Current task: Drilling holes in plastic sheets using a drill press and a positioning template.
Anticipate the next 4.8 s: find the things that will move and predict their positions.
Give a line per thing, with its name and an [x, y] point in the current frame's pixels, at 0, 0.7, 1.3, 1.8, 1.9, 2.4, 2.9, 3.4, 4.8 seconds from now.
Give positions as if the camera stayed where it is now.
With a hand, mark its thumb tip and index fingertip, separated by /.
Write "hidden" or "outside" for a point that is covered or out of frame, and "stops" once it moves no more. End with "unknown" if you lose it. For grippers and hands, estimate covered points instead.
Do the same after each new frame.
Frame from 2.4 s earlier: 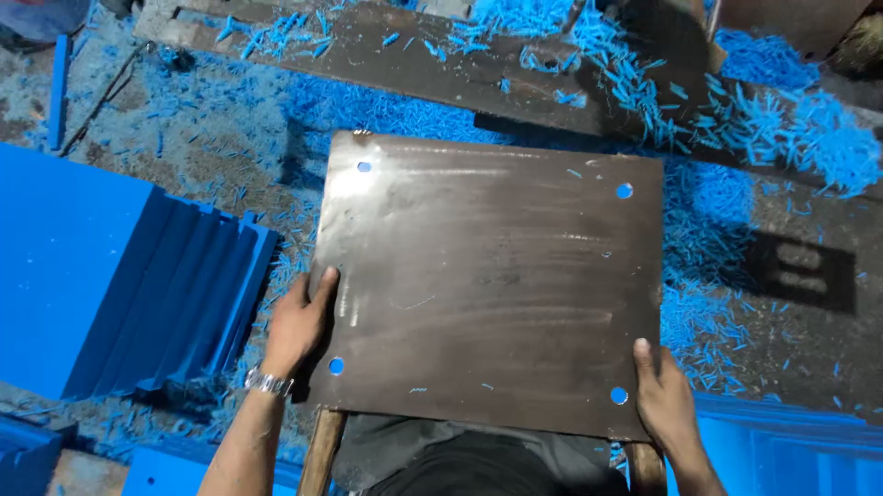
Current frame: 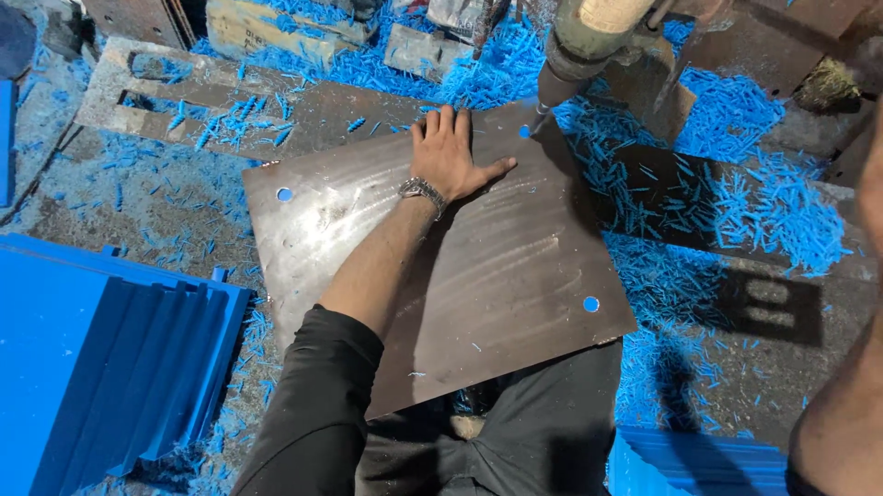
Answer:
drill press feed lever with black knob: hidden [794, 79] [757, 113] [738, 119] [735, 118] [730, 117] [726, 119] [721, 118] [702, 119]
right hand: [871, 93]/[848, 79] [853, 121]/[838, 106] [763, 178]/[782, 162] [728, 192]/[741, 184] [725, 192]/[740, 182] [721, 196]/[740, 183] [709, 198]/[724, 187] [704, 196]/[718, 187] [676, 197]/[691, 190]

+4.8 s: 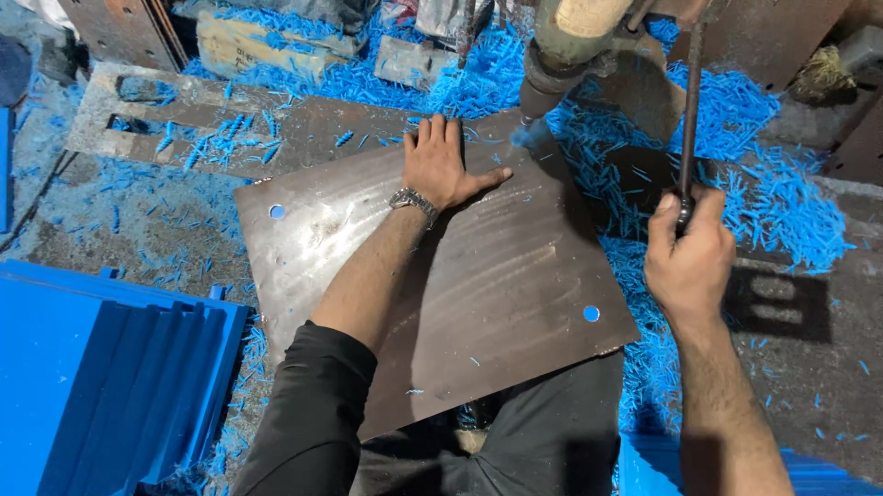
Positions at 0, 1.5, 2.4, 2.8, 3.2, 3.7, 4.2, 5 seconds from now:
drill press feed lever with black knob: [690, 127] [669, 125] [659, 114] [659, 107] [655, 96] [654, 93] [653, 80] [647, 69]
right hand: [667, 205]/[682, 198] [630, 189]/[650, 187] [619, 165]/[635, 166] [614, 158]/[631, 162] [613, 146]/[637, 138] [612, 132]/[645, 124] [615, 112]/[643, 106] [608, 92]/[639, 72]

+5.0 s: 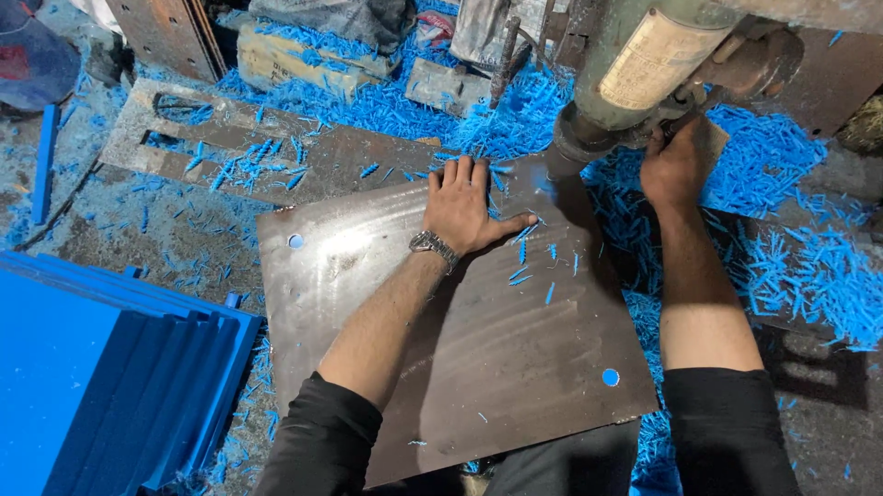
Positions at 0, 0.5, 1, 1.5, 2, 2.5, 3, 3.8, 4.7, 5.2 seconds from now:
brown metal template with blue plastic sheets: [451, 318] [453, 320] [452, 318] [453, 317] [453, 322] [456, 320] [451, 327] [455, 354] [399, 383] [442, 398]
drill press feed lever with black knob: [690, 113] [700, 99] [699, 87] [695, 85] hidden hidden hidden hidden hidden hidden
left hand: [534, 220]/[484, 166] [533, 222]/[482, 164] [533, 222]/[481, 164] [530, 218]/[478, 160] [532, 223]/[479, 166] [537, 222]/[483, 166] [541, 242]/[494, 183] outside outside outside
right hand: [646, 133]/[681, 116] [665, 124]/[688, 97] [657, 103]/[673, 101] [648, 91]/[656, 90] [660, 92]/[675, 79] [675, 292]/[686, 282] [857, 129]/[848, 133] [627, 329]/[637, 307] [555, 348]/[589, 345] outside

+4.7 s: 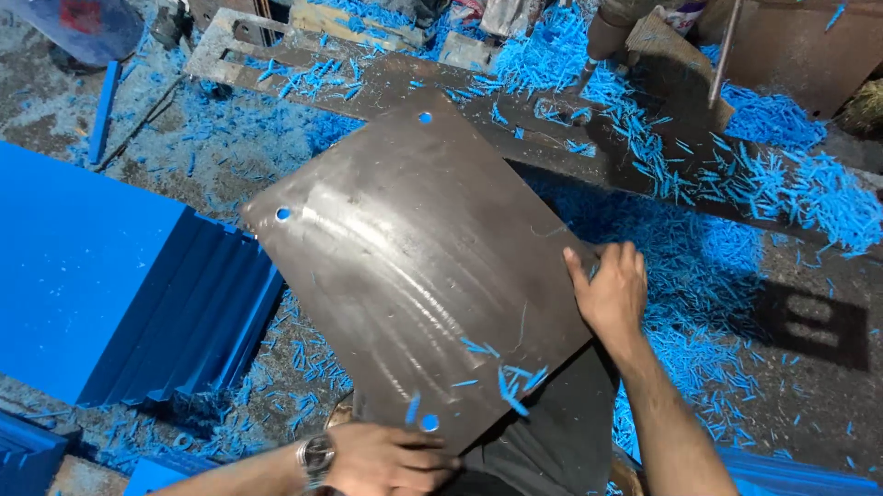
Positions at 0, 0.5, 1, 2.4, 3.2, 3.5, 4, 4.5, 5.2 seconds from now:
brown metal template with blue plastic sheets: [425, 273] [461, 298] [450, 298] [470, 291] [477, 294] [479, 292] [479, 301] [485, 276] [495, 257]
left hand: [414, 487]/[436, 479] [317, 434]/[328, 373] [316, 352]/[312, 318] [343, 336]/[350, 330] [379, 200]/[357, 211] [380, 198]/[363, 206] [374, 217]/[372, 221] [377, 201]/[372, 216] [386, 189]/[375, 199]
right hand: [568, 255]/[599, 258] [588, 394]/[620, 398] [545, 492]/[587, 419] [607, 455]/[622, 427] [581, 196]/[598, 219] [604, 197]/[604, 217] [616, 439]/[623, 442] [631, 390]/[616, 409] [646, 351]/[636, 370]

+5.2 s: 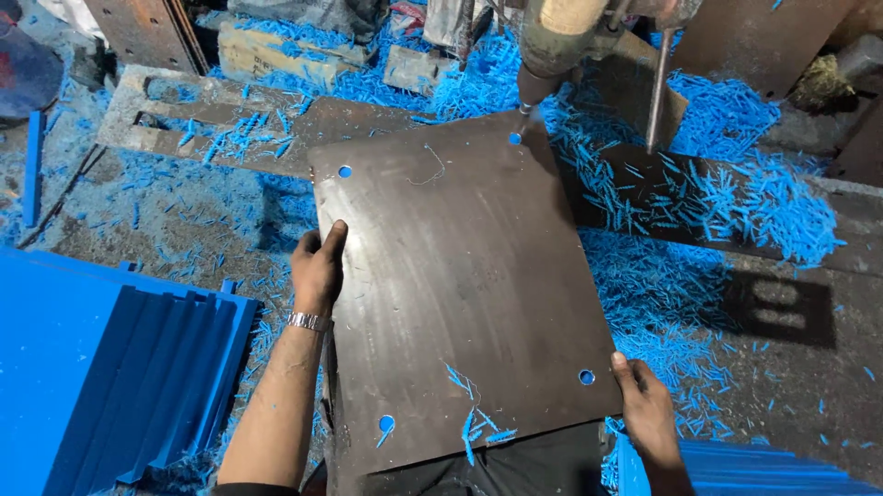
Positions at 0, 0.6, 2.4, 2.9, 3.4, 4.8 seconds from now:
drill press feed lever with black knob: hidden hidden hidden [754, 87] [739, 99] [707, 111]
left hand: [338, 228]/[331, 236] [500, 269]/[511, 232] [513, 164]/[473, 120] stops

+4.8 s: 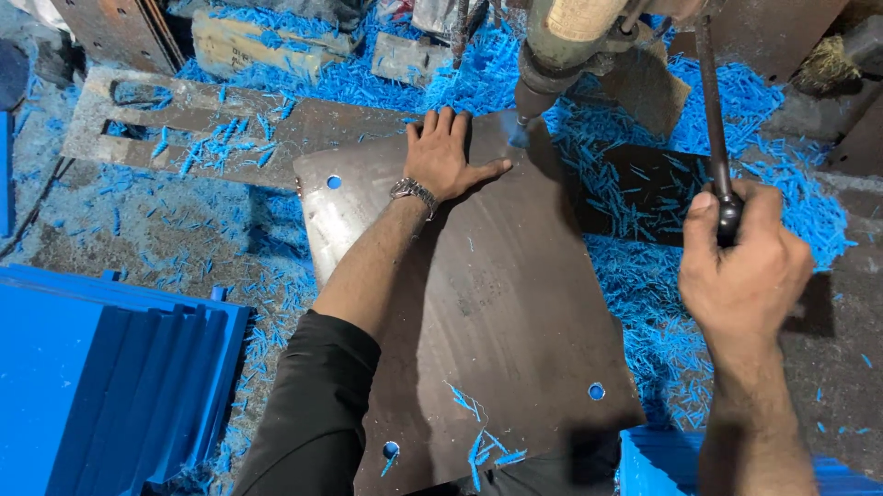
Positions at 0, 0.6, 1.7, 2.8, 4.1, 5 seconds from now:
drill press feed lever with black knob: [716, 124] [706, 123] [693, 126] [682, 129] [663, 126] [649, 121]
right hand: [708, 202]/[735, 191] [696, 202]/[718, 196] [674, 204]/[698, 198] [659, 202]/[676, 203] [630, 193]/[651, 192] [613, 182]/[640, 180]

